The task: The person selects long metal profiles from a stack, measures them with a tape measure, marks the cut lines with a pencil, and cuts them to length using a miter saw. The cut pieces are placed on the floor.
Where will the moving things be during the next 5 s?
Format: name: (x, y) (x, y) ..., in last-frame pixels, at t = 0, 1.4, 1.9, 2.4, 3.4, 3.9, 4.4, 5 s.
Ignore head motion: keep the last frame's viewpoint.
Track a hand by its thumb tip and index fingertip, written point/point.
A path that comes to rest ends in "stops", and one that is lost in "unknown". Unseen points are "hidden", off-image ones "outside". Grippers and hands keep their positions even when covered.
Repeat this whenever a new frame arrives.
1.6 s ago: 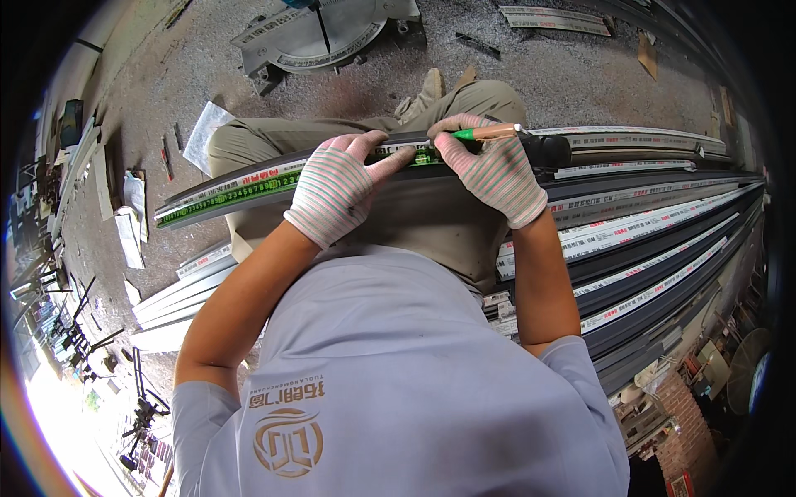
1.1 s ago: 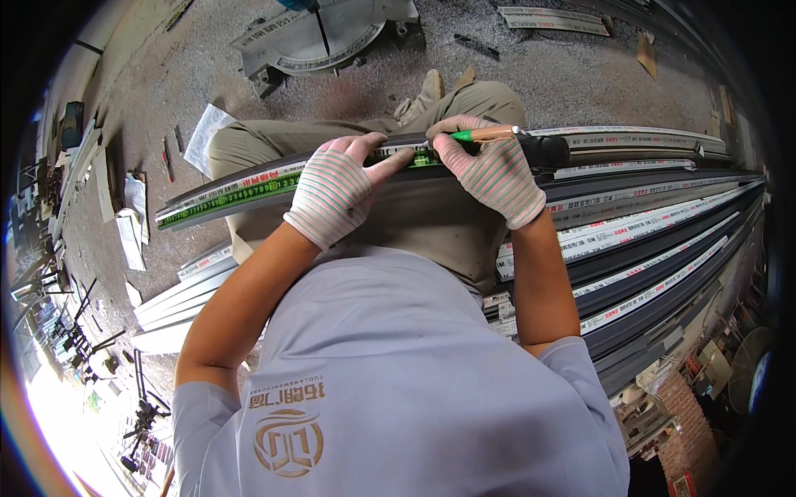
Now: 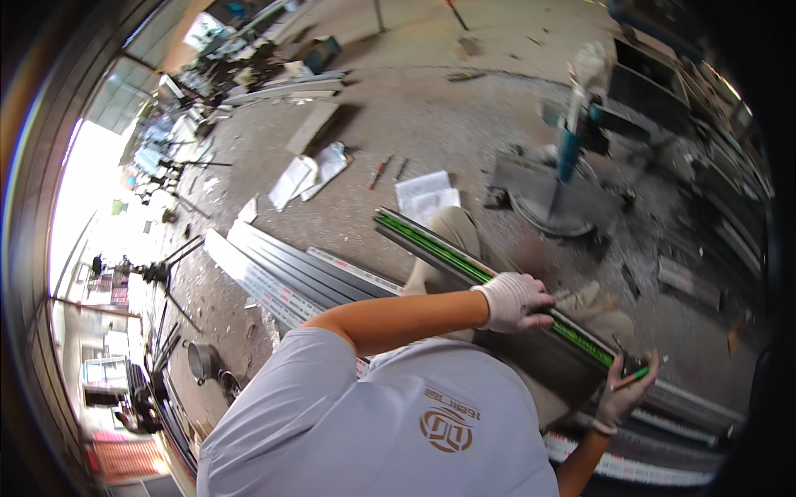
dark metal profile with white printed film: (504, 292) (494, 240) (491, 209) (512, 194) (507, 171) stops
black tape measure with green tape: (632, 368) (605, 325) (549, 279) (561, 287) stops
green and orange pencil: (636, 375) (626, 334) (592, 288) (563, 254) stops
teal and silver miter saw: (568, 155) (568, 155) (568, 155) (568, 155) (581, 138) (590, 151) (586, 155) (585, 157)
left hand: (545, 325)/(547, 301) (465, 243)/(488, 218) (465, 215)/(482, 190) (497, 204)/(512, 181) (513, 176)/(491, 160) stops
right hand: (623, 358)/(653, 353) (615, 318)/(631, 318) (545, 274)/(566, 265) (583, 265)/(603, 244) (585, 108)/(621, 122) (594, 119)/(618, 140) (590, 130)/(611, 149) (589, 136)/(613, 160)

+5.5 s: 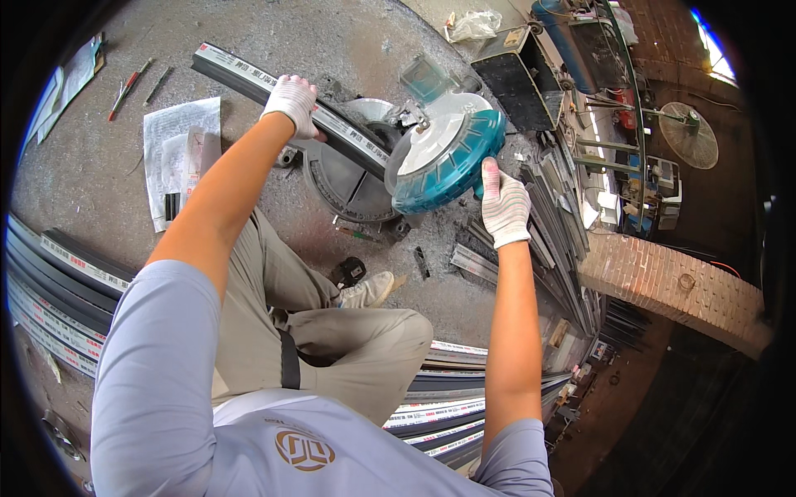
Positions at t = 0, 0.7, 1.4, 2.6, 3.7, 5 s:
dark metal profile with white printed film: (318, 116) (318, 115) (318, 115) (305, 105) (214, 87) (103, 288)
teal and silver miter saw: (443, 157) (440, 159) (438, 163) (389, 178) (438, 158) (447, 144)
right hand: (485, 159)/(483, 181) (479, 164)/(479, 188) (473, 170)/(474, 194) (381, 214)/(398, 225) (490, 136)/(480, 154) (508, 152)/(526, 144)

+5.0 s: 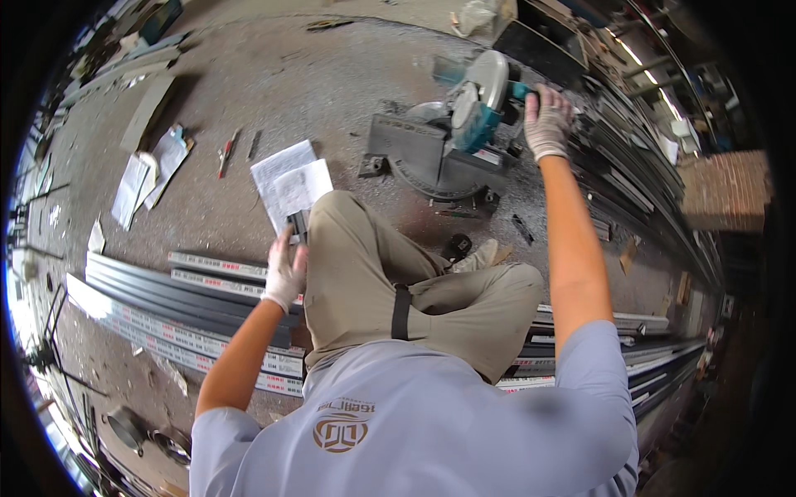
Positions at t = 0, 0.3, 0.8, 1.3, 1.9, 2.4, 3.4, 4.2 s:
short metal profile offcut: (489, 157) (489, 157) (466, 161) (592, 194) hidden hidden hidden hidden
left hand: (306, 253)/(291, 228) (347, 275)/(330, 235) (344, 268)/(323, 227) (347, 267)/(326, 226) (350, 269)/(329, 228) (329, 238)/(312, 200) (341, 215)/(320, 180) (342, 214)/(324, 180)
right hand: (529, 96)/(540, 84) (533, 152)/(551, 149) (484, 172)/(482, 176) (602, 189)/(600, 192) (528, 241)/(535, 232) (526, 320)/(536, 321) (523, 350)/(503, 359) (528, 384)/(531, 391)

